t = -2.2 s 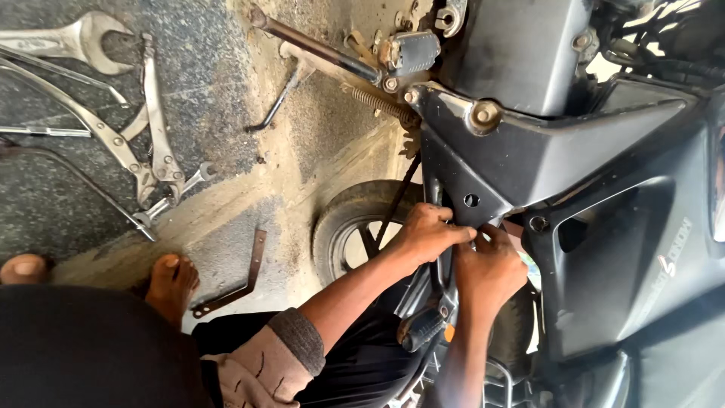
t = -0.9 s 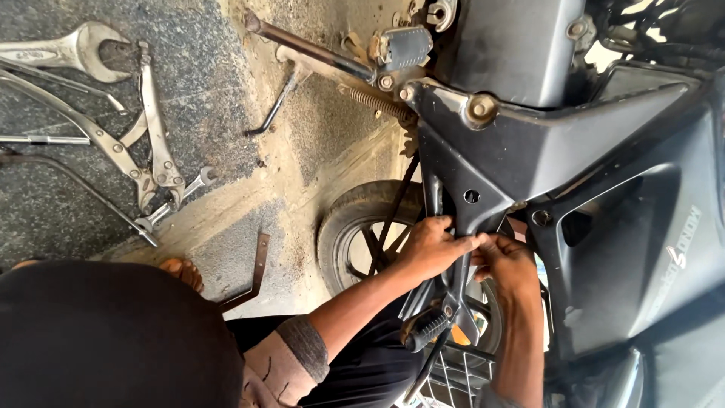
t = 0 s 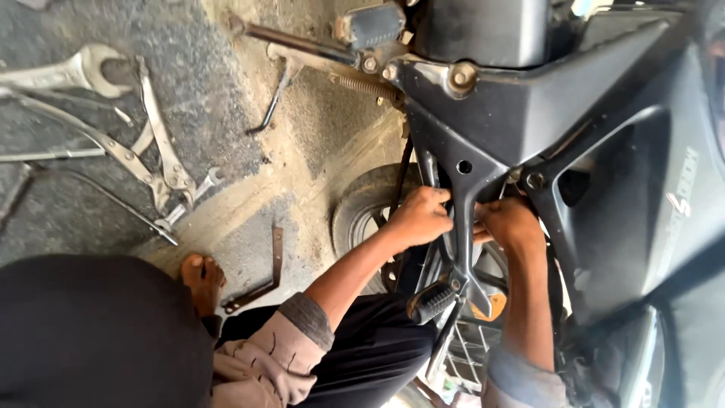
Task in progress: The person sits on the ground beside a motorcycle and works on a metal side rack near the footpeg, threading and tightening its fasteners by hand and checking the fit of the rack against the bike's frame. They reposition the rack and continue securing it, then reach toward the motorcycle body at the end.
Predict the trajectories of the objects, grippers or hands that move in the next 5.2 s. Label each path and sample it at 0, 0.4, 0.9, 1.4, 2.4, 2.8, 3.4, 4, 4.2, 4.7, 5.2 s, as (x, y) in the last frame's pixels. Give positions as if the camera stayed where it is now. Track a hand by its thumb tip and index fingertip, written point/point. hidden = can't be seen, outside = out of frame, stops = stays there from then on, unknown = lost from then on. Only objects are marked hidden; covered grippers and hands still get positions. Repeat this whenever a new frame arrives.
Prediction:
left hand: (447, 221)/(462, 200) (449, 210)/(450, 212) (458, 194)/(459, 202) (449, 195)/(450, 206) (455, 198)/(447, 209) (454, 195)/(454, 201) (459, 189)/(452, 200) (467, 187)/(459, 194) (461, 191)/(461, 188) (469, 191)/(442, 165) (465, 192)/(441, 154)
right hand: (475, 205)/(472, 218) (475, 201)/(471, 212) (482, 194)/(474, 201) (496, 407)/(483, 400) (425, 306)/(414, 310) (401, 313)/(413, 312) (501, 279)/(522, 264) (485, 200)/(495, 185) (483, 199)/(492, 185) (470, 203)/(489, 184) (468, 206)/(484, 185)

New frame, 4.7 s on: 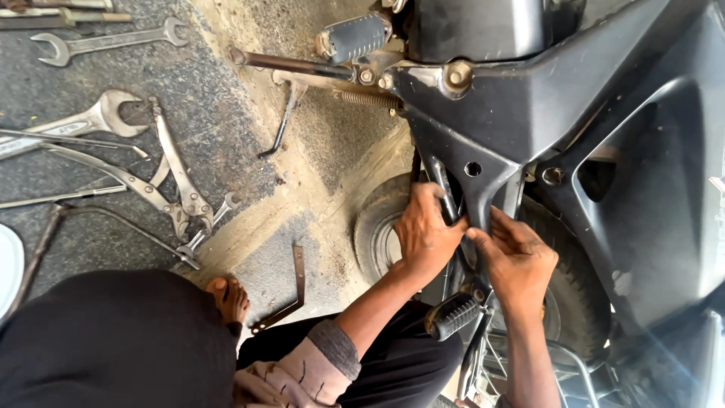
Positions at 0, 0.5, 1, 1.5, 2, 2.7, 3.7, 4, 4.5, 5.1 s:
left hand: (474, 217)/(440, 191) (469, 218)/(437, 182) (467, 216)/(442, 181) (459, 220)/(448, 183) (456, 220)/(444, 183) (462, 230)/(448, 187) (463, 229)/(451, 195) (466, 229)/(453, 195) (465, 231)/(442, 182) (449, 215)/(446, 214)
right hand: (474, 231)/(493, 208) (473, 233)/(489, 209) (475, 235)/(491, 213) (473, 234)/(484, 209) (467, 232)/(486, 208) (475, 232)/(487, 208) (495, 212)/(519, 205) (489, 206)/(514, 183) (482, 192)/(503, 173) (496, 188)/(514, 169)

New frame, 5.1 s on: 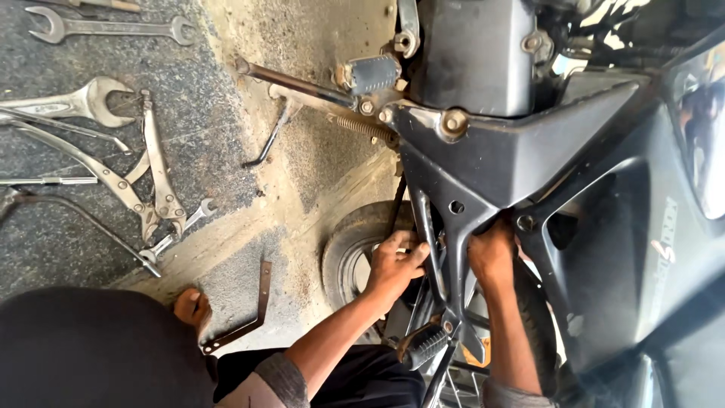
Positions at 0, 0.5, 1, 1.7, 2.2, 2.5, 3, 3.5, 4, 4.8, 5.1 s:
small silver spanner: hidden hidden hidden hidden (489, 223) (493, 222) (500, 219) (500, 219) (511, 215) (508, 221) (508, 221)
left hand: (426, 246)/(423, 243) (428, 251)/(412, 234) (451, 238)/(445, 220) (455, 251)/(458, 248) (456, 244)/(464, 241) (446, 216)/(458, 195) (455, 229)/(468, 200) (460, 226)/(460, 216) (466, 235)/(478, 198) (460, 237)/(466, 206) (446, 240)/(451, 210)
right hand: (470, 224)/(488, 209) (471, 224)/(494, 214) (467, 225)/(500, 213) (469, 238)/(478, 225) (487, 234)/(491, 226) (496, 224)/(496, 221) (505, 222)/(508, 222) (503, 219)/(502, 222) (517, 218)/(514, 224) (516, 224)/(513, 226) (515, 226)/(504, 237)

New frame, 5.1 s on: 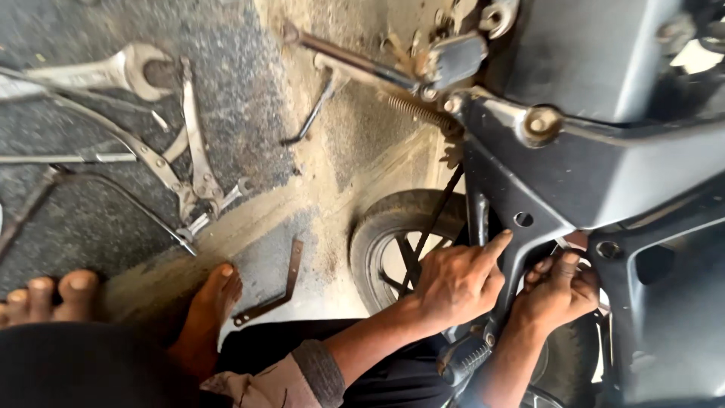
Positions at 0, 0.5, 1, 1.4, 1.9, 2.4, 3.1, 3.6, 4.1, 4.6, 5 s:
small silver spanner: (564, 244) (564, 246) (556, 244) (563, 246) (556, 241) (553, 238) hidden hidden (537, 253) (542, 258) (566, 263)
left hand: (493, 265)/(505, 232) (506, 263)/(521, 216) (503, 259)/(512, 213) (495, 279)/(506, 226) (503, 260)/(519, 211) (498, 243)/(499, 226) (498, 226)/(492, 221) (502, 226)/(496, 224) (472, 243)/(492, 219) (491, 253)/(515, 220) (513, 249)/(523, 231)
right hand: (573, 251)/(556, 260) (574, 250)/(555, 256) (569, 252)/(548, 254) (572, 248)/(555, 249) (569, 241)/(554, 241) (557, 239)/(541, 252) (534, 248)/(532, 250) (523, 248)/(523, 243) (545, 264)/(531, 265) (555, 266)/(552, 262) (558, 249)/(570, 241)

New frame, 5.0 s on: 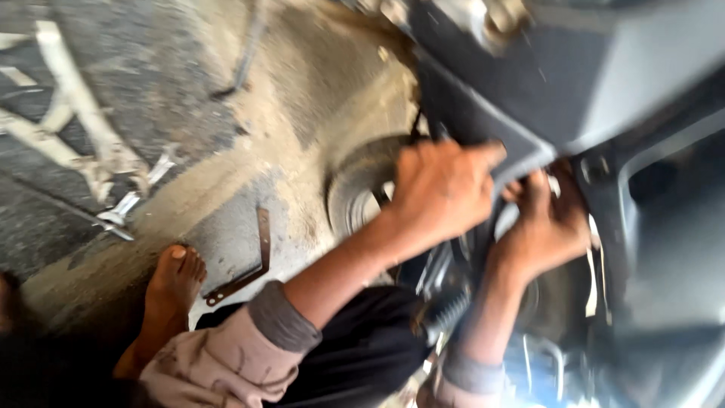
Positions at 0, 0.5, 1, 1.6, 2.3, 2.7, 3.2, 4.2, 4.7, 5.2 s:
small silver spanner: (552, 182) hidden hidden (525, 161) (530, 154) (547, 152) (539, 160) (523, 161) (517, 159) (517, 154)
left hand: (488, 177)/(496, 155) (453, 142)/(469, 140) (435, 113)/(452, 104) (457, 150)/(470, 117) (459, 152)/(470, 124) (447, 188)/(454, 162) (469, 185)/(455, 149) (467, 195)/(479, 181) (467, 201)/(479, 180) (461, 208)/(475, 180)
right hand: (541, 169)/(554, 157) (540, 154)/(536, 149) (564, 141)/(542, 147) (523, 147)/(517, 156) (498, 168)/(543, 155) (467, 172)/(534, 159) (472, 176)/(521, 167) (498, 183)/(499, 174) (488, 183)/(492, 187) (481, 174)/(491, 186)

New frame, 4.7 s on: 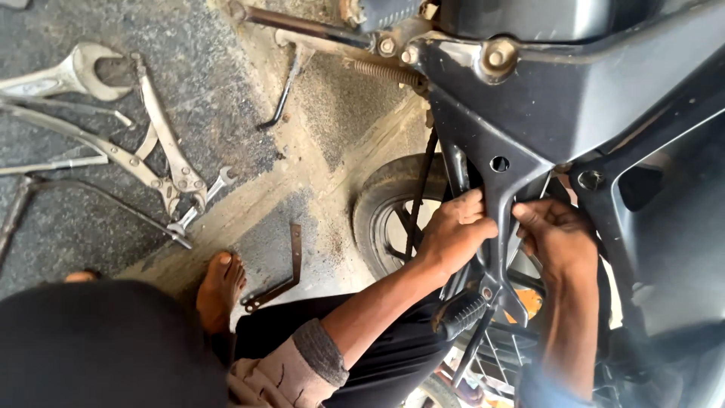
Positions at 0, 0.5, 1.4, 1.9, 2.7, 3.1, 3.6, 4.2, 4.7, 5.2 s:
small silver spanner: (545, 185) (545, 180) hidden hidden hidden hidden (550, 208) outside hidden hidden
left hand: (497, 226)/(508, 206) (491, 232)/(505, 205) (434, 178)/(451, 165) (358, 152)/(361, 137) (496, 213)/(500, 183) (499, 207)/(503, 200) (485, 196)/(496, 182) (552, 388)/(522, 392) (551, 391)/(556, 386) (537, 295)/(539, 286)
right hand: (517, 208)/(521, 211) (510, 199)/(520, 210) (473, 224)/(533, 212) (490, 216)/(514, 218) (506, 219)/(531, 204) (515, 214)/(530, 200) (556, 222)/(557, 221) outside (433, 352)/(429, 351) (453, 316)/(457, 311)

